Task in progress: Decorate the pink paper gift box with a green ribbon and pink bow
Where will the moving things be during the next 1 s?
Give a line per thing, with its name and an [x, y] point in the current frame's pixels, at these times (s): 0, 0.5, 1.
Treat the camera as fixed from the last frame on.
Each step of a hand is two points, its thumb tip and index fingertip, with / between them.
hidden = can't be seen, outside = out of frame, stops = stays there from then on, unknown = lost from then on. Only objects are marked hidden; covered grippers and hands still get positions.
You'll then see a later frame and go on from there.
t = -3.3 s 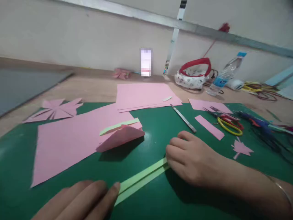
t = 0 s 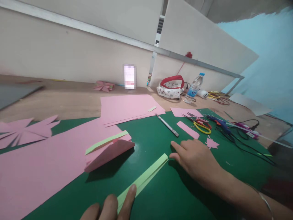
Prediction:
long light green folded paper strip: hidden [135, 195] [141, 192]
right hand: [170, 156]/[171, 147] [157, 183]/[158, 176] [160, 184]/[163, 180]

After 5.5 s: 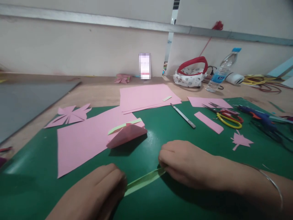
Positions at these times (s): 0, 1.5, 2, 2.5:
long light green folded paper strip: [143, 182] [139, 189] [133, 192] [126, 191]
right hand: [166, 164]/[168, 169] [174, 182]/[182, 191] [184, 187]/[170, 175] [181, 190]/[171, 184]

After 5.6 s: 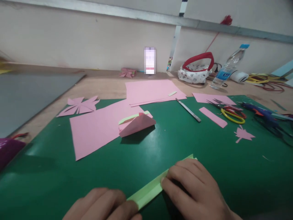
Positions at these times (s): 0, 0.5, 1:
long light green folded paper strip: [155, 187] [154, 182] [158, 160]
right hand: [179, 183]/[163, 186] [182, 182]/[169, 182] [175, 168]/[172, 169]

